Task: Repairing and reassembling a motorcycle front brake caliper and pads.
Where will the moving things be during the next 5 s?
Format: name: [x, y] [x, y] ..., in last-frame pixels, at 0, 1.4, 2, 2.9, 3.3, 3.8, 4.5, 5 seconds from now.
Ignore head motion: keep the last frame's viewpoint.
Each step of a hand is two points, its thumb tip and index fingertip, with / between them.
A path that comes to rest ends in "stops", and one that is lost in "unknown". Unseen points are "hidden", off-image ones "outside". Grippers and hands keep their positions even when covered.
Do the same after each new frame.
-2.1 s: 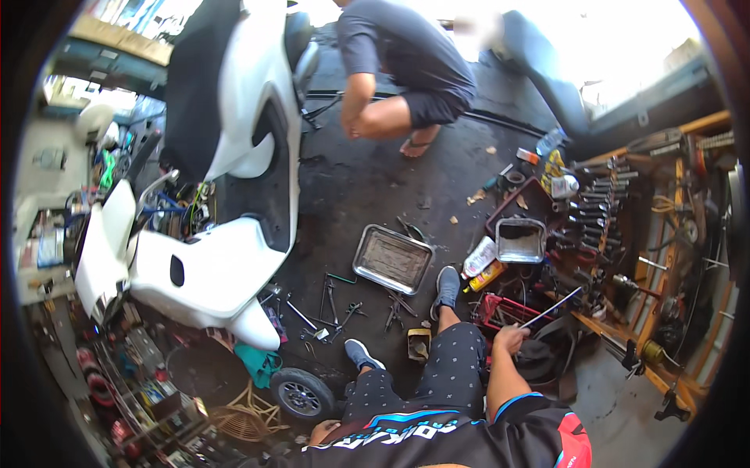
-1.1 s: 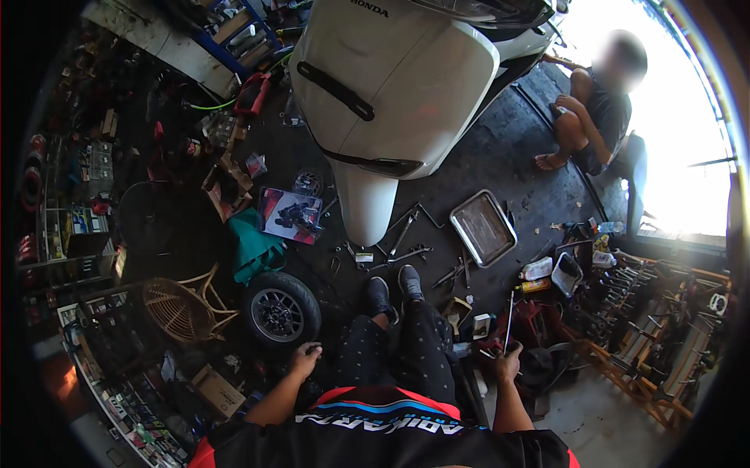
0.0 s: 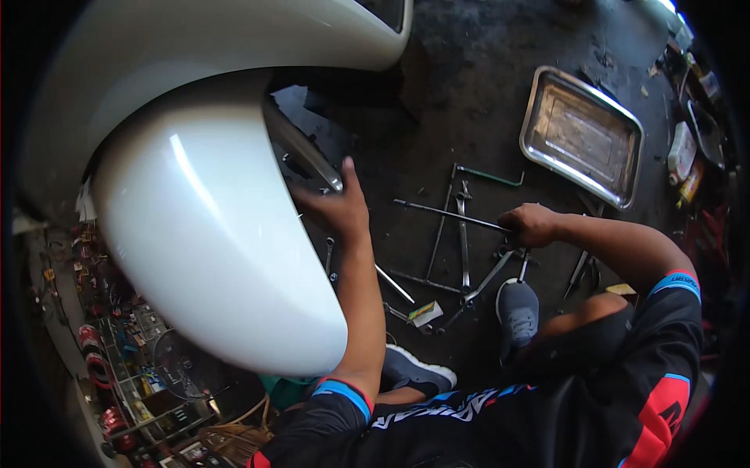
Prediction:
T-handle socket wrench: [463, 219] [432, 251] [423, 255] [414, 259] [415, 262] [420, 254] [421, 257] [418, 268]
left hand: [350, 162]/[280, 175] [312, 208]/[295, 189] [316, 205]/[297, 193] [317, 206]/[298, 193] [504, 390]/[507, 364] [462, 388]/[456, 377] [383, 218]/[396, 205] [371, 222]/[389, 218]
right hand: [511, 250]/[511, 235] [484, 294]/[467, 279] [474, 299]/[457, 285] [457, 297]/[437, 292] [465, 304]/[459, 278] [502, 307]/[497, 277] [451, 308]/[456, 300] [439, 315]/[445, 305]

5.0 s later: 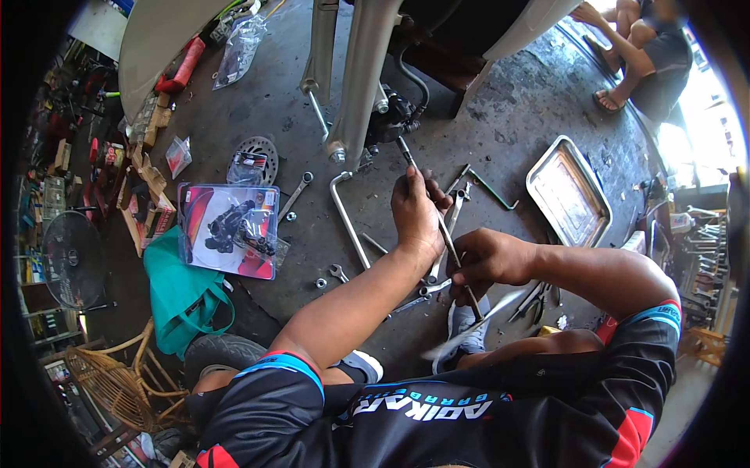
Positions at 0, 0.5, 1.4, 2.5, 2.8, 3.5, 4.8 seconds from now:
T-handle socket wrench: [443, 228] [441, 225] [428, 231] [423, 236] stops
left hand: [410, 165]/[426, 172] [414, 164]/[426, 164] [404, 164]/[415, 161] [393, 165]/[407, 171] [390, 169]/[407, 168] [391, 164]/[409, 171] [373, 140]/[384, 135]
right hand: [455, 281]/[452, 276] [456, 278]/[448, 270] [451, 277]/[452, 281] [456, 279]/[451, 280] [450, 279]/[434, 274] [451, 294]/[444, 290] [448, 287]/[440, 281]

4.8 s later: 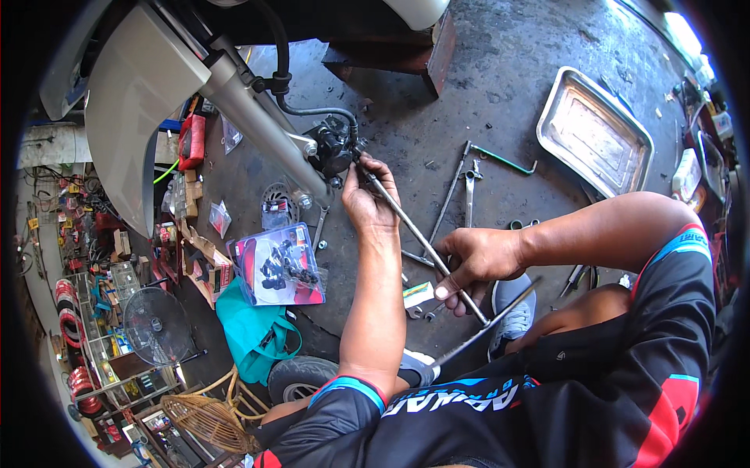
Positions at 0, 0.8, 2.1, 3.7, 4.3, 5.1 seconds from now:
T-handle socket wrench: [422, 240] [429, 245] [417, 176] stops
metal brake pad pin: hidden [358, 165] [344, 183] [352, 185] [350, 183] [351, 177]
left hand: [351, 162]/[357, 154] [367, 172]/[369, 163] [343, 180]/[354, 186] [354, 188]/[365, 203] [352, 179]/[359, 199] [352, 173]/[352, 197]
right hand: [442, 294]/[439, 287] [451, 314]/[457, 300] [341, 145]/[325, 168] [344, 137]/[324, 161] [346, 141]/[325, 164] [344, 135]/[325, 156]

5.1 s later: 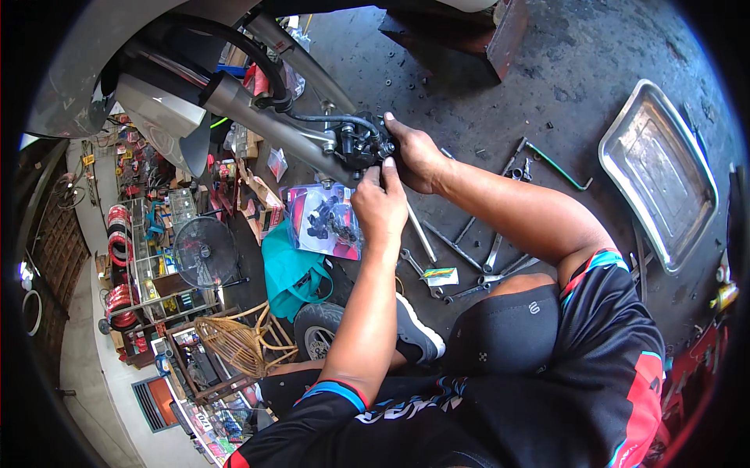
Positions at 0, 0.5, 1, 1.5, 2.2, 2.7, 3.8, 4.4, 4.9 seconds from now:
metal brake pad pin: [388, 159] [404, 188] [355, 193] [363, 197] [293, 208] [322, 227] [341, 231] [347, 235] hidden
dark brake pads: hidden hidden hidden hidden hidden hidden hidden [404, 152] [508, 209]
left hand: [387, 158]/[388, 178] [392, 196]/[409, 213] [355, 203]/[371, 201] [369, 211]/[379, 212] [303, 195]/[297, 199] [339, 216]/[327, 221] [363, 220]/[349, 226] [366, 226]/[354, 231] [491, 211]/[487, 194]
right hand: [386, 116]/[363, 136] [389, 117]/[365, 128] [375, 161]/[361, 140] [381, 152]/[363, 138] [381, 164]/[373, 145] [393, 161]/[382, 136] [393, 158]/[386, 148] [399, 156]/[395, 154] [509, 186]/[503, 187]

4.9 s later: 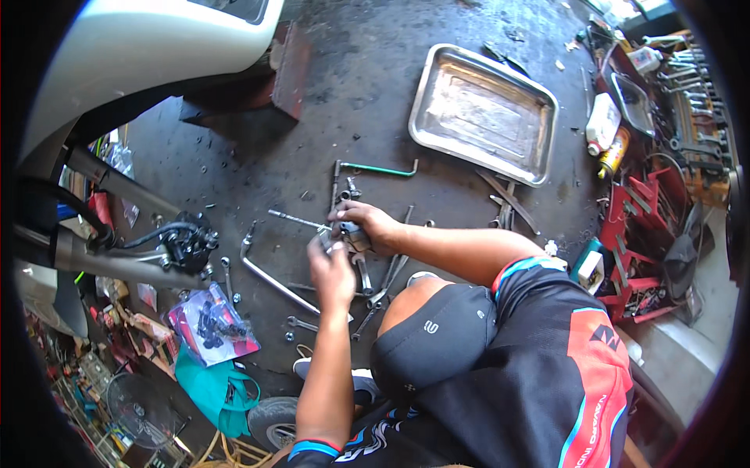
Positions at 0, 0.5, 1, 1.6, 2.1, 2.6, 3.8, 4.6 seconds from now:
green L-shaped hex key: [381, 170] [381, 170] [381, 170] [381, 170] [360, 182] [244, 287] [242, 303] [240, 318]
dark brake pads: [350, 234] [492, 101] [478, 122] stops
left hand: [336, 245]/[325, 232] [378, 257]/[371, 233] [259, 334]/[254, 315] [256, 350]/[252, 330] [272, 344]/[272, 320] [240, 279]/[254, 276] [224, 282]/[239, 280] [224, 279]/[237, 272]
right hand: [339, 214]/[335, 218] [488, 99]/[490, 94] [429, 129]/[429, 127] [389, 199]/[379, 185] [390, 197]/[390, 182] [275, 306]/[266, 286] [263, 332]/[266, 304] [254, 347]/[268, 335]

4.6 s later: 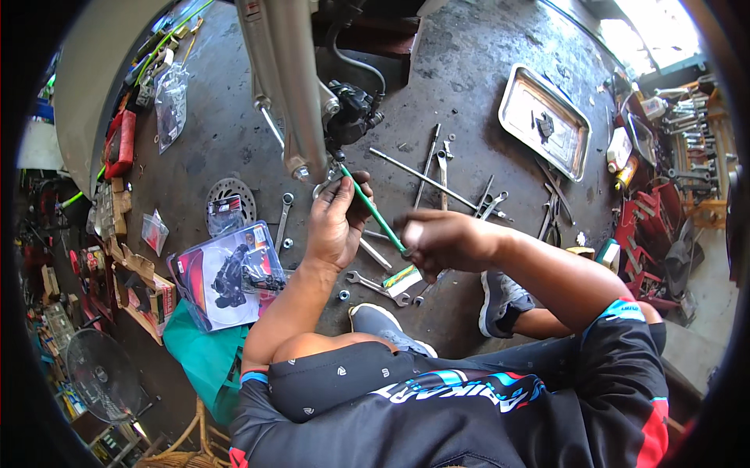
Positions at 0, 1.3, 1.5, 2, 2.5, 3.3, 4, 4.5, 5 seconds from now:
green L-shaped hex key: [374, 213] [370, 206] [373, 203] [366, 202] [403, 244] [417, 236] stops
metal brake pad pin: hidden hidden hidden hidden [362, 199] [369, 211] [374, 208] [381, 210] [379, 211]
left hand: [344, 178]/[361, 175] [354, 174]/[365, 170] [358, 177]/[365, 177] [339, 166]/[356, 157] [367, 203]/[370, 207] [370, 214]/[367, 214] [374, 214]/[368, 208] [381, 215]/[375, 210] [380, 218]/[378, 205]
right hand: [407, 235]/[399, 240] [389, 230]/[377, 235] [387, 239]/[399, 235] [373, 253]/[386, 242] [425, 261]/[430, 239] [333, 126]/[346, 88] [379, 117]/[383, 71] [412, 213]/[413, 195] [441, 239]/[434, 227]

